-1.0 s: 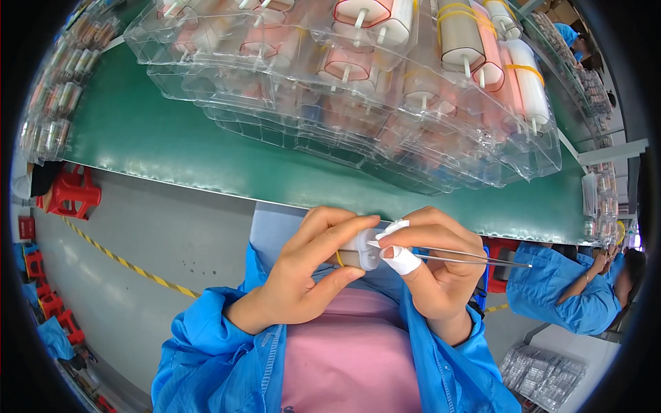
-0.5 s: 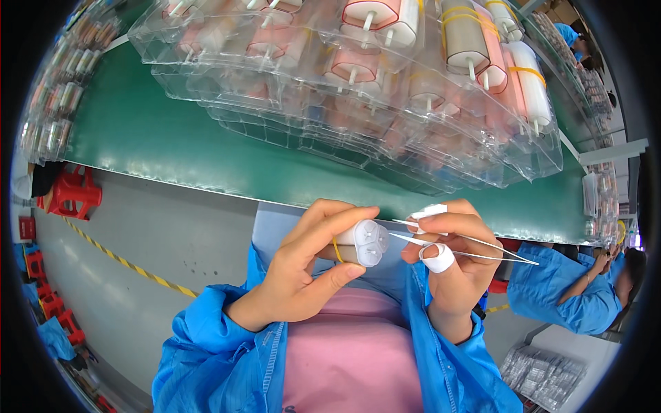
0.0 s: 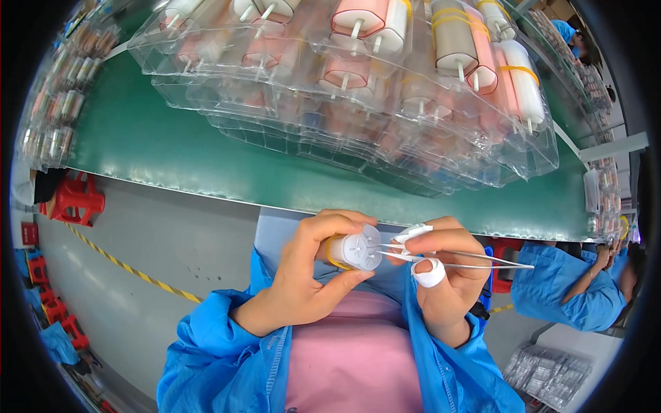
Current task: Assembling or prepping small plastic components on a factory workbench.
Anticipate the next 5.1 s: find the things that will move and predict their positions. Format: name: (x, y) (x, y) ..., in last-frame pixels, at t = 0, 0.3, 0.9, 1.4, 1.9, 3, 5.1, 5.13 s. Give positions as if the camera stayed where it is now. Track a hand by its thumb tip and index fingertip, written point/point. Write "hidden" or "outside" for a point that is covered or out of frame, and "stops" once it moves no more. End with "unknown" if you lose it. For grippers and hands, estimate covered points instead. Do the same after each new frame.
rubber-banded bundle of plastic tubes: (352, 251) (358, 248) (356, 246) (357, 248) (356, 247) (358, 244) (360, 266) (359, 266)
left hand: (368, 274)/(360, 223) (360, 264)/(365, 212) (358, 258)/(364, 214) (362, 265)/(365, 215) (361, 265)/(366, 213) (366, 266)/(370, 214) (369, 296)/(384, 242) (369, 296)/(384, 242)
right hand: (401, 266)/(409, 241) (393, 265)/(401, 242) (391, 256)/(395, 239) (394, 258)/(397, 243) (391, 258)/(394, 245) (389, 259)/(391, 243) (393, 269)/(394, 254) (393, 268)/(393, 254)

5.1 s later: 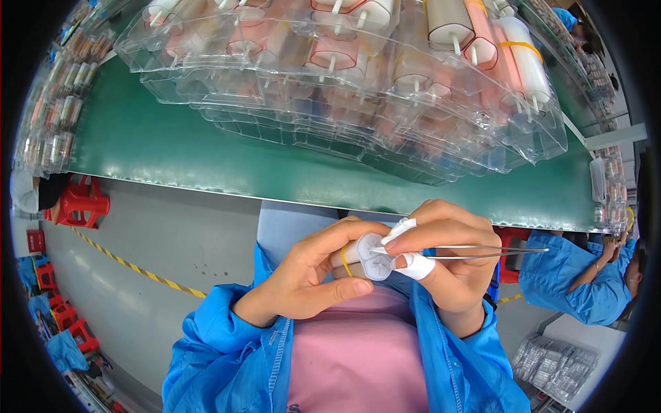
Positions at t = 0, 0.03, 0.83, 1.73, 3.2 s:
rubber-banded bundle of plastic tubes: (362, 259) (361, 259) (366, 248) (366, 251) (373, 249)
metal tweezers with white tips: (460, 252) (460, 251) (477, 223) (462, 258) hidden
left hand: (371, 290)/(387, 234) (371, 290)/(387, 233) (373, 281)/(387, 222) (377, 276)/(385, 224) (382, 272)/(391, 221)
right hand: (395, 261)/(395, 246) (395, 260)/(395, 246) (431, 240)/(438, 205) (403, 264)/(409, 243) unknown

